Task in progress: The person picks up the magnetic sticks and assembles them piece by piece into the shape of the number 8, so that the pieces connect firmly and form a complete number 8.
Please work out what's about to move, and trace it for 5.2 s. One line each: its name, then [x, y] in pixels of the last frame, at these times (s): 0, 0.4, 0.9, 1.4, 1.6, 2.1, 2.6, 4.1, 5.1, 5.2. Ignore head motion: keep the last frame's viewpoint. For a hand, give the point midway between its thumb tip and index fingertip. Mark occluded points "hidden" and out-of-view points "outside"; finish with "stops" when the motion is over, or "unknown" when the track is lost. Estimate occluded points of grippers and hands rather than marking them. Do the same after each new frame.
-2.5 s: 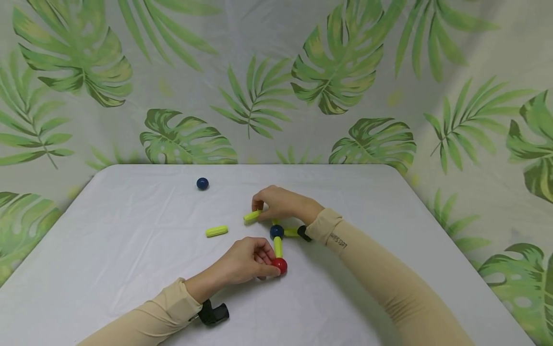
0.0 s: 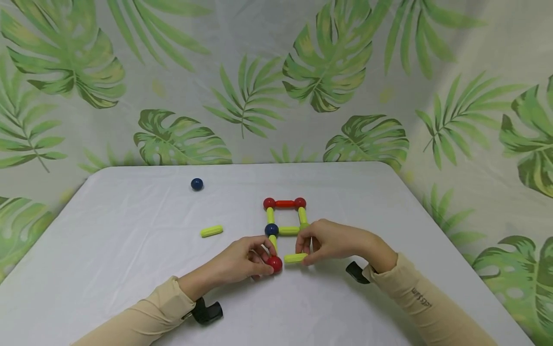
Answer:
dark blue magnetic ball: [197, 184] [197, 184] [197, 184] [197, 184] [197, 184] [197, 184] [197, 184] [195, 183] [209, 187] [211, 188]
right hand: [306, 260] [304, 263] [303, 264] [303, 255] [302, 238] [276, 204] [235, 185] [196, 184] [211, 192] [213, 192]

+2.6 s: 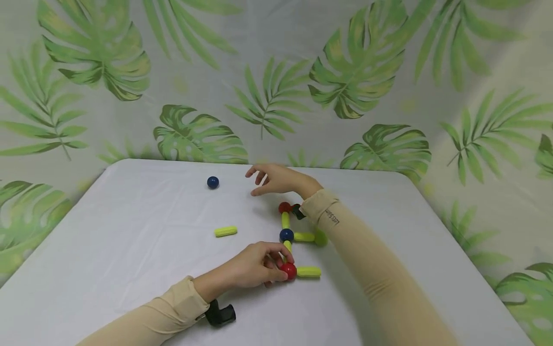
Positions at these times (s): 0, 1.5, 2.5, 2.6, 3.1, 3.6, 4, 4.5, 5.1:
dark blue magnetic ball: [213, 182] [212, 181] [226, 186] [228, 187] [244, 188] [264, 189] [276, 192] [291, 202] [309, 219]
right hand: [253, 186] [212, 183] [227, 191] [230, 191] [245, 192] [264, 192] [276, 196] [290, 205] [307, 223]

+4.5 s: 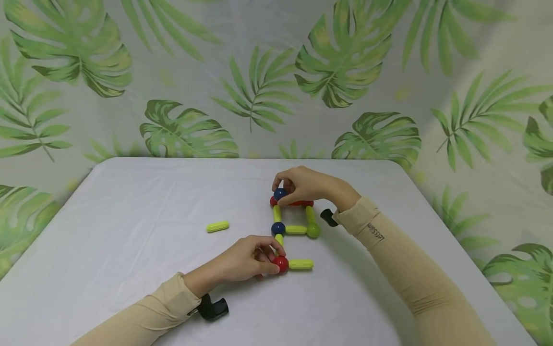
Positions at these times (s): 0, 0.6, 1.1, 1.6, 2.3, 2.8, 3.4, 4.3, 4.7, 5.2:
dark blue magnetic ball: [281, 195] [299, 212] [313, 230] [321, 251] [319, 260] stops
right hand: [280, 199] [298, 216] [312, 234] [321, 256] [318, 264] [318, 266] [312, 240] [260, 210] [236, 207] [221, 221]

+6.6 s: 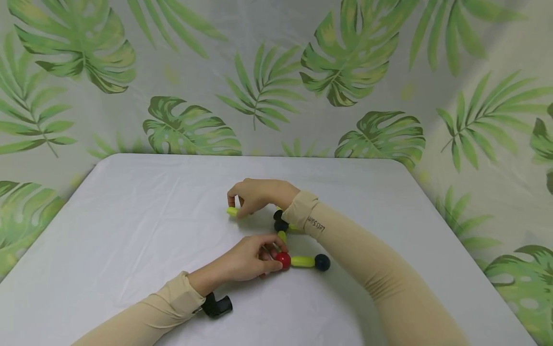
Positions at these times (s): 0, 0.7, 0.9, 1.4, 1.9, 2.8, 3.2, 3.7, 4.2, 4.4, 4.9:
yellow-green magnetic stick: [236, 212] [275, 203] [284, 203] [307, 209] [320, 215] [326, 232] [325, 233] [323, 233] stops
right hand: [241, 213] [277, 204] [286, 205] [308, 210] [323, 219] [329, 231] [327, 232] [325, 232] stops

